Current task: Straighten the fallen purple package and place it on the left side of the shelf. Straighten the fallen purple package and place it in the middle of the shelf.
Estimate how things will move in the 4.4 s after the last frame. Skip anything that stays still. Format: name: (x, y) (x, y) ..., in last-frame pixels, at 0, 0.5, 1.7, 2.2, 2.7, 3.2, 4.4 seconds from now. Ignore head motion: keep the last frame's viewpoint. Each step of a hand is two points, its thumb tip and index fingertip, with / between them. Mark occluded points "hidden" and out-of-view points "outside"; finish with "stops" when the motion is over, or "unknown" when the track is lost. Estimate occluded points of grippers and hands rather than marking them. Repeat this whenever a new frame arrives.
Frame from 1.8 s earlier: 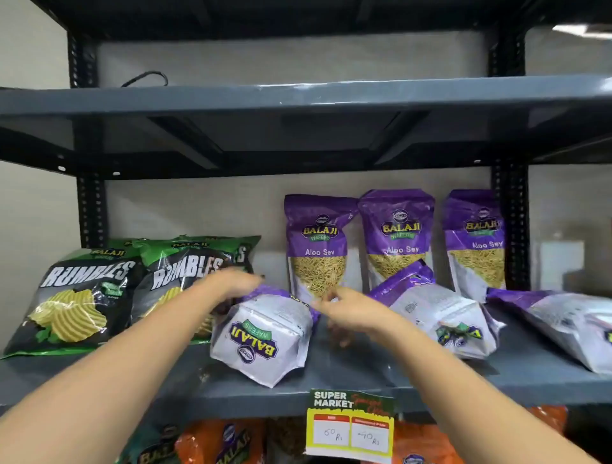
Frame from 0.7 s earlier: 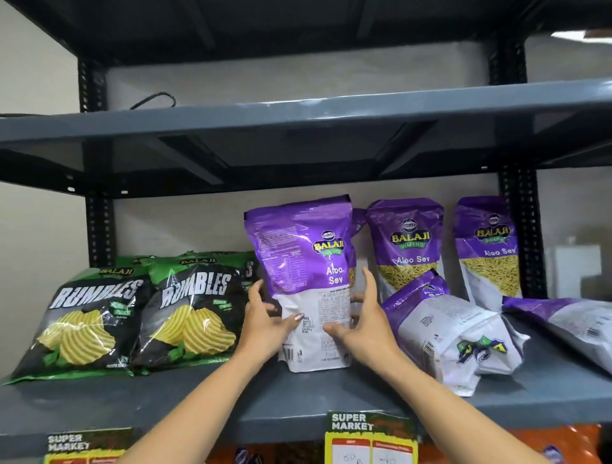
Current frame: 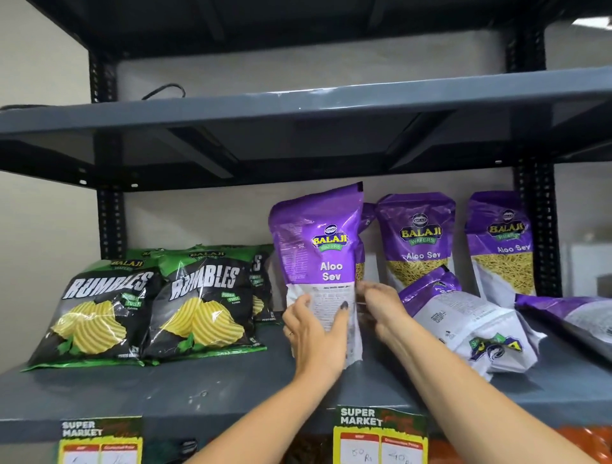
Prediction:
purple Balaji Aloo Sev pouch: (321, 276) (323, 277) (308, 287) stops
purple Balaji Aloo Sev pouch: (466, 322) (466, 322) (466, 322) (467, 329) (461, 315) (435, 269) (440, 274)
left hand: (342, 305)/(309, 293) (314, 280)/(303, 293) (362, 331)/(355, 300) (462, 323)/(444, 340) (476, 328)/(401, 273) (442, 333)/(417, 247) (444, 272)/(416, 284)
right hand: (355, 290)/(350, 285) (320, 305)/(322, 290) (418, 253)/(422, 257) (458, 293)/(473, 309) (469, 306)/(470, 313) (452, 303)/(454, 274) (462, 286)/(431, 282)

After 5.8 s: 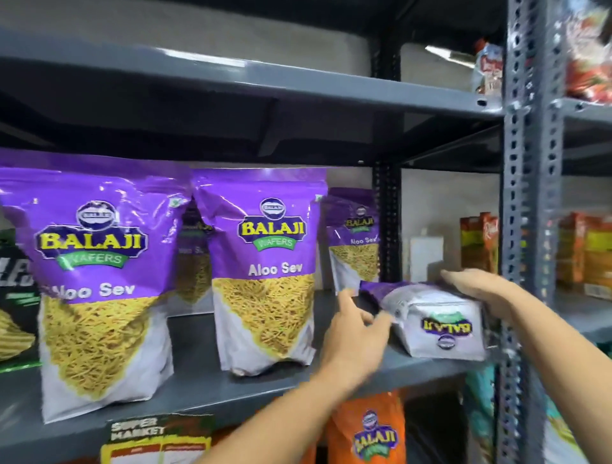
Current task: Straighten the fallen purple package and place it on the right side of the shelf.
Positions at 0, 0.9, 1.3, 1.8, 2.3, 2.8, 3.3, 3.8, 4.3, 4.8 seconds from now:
purple Balaji Aloo Sev pouch: (427, 316) (403, 269) (391, 249) (386, 250) (385, 253) (385, 253) (389, 259) (395, 259) stops
left hand: (392, 312)/(357, 286) (405, 295)/(367, 253) (393, 313)/(352, 241) (414, 311)/(389, 278) (420, 290)/(367, 270) (360, 267)/(369, 272) (360, 268)/(361, 277) (362, 316)/(350, 284) (280, 309)/(213, 264) (200, 321)/(143, 280)
right hand: (441, 276)/(446, 291) (420, 273)/(419, 245) (406, 284)/(424, 252) (423, 267)/(411, 265) (397, 274)/(399, 257) (421, 279)/(393, 270) (419, 283)/(400, 273) (418, 289)/(433, 261) (282, 335)/(311, 271) (273, 324)/(292, 270)

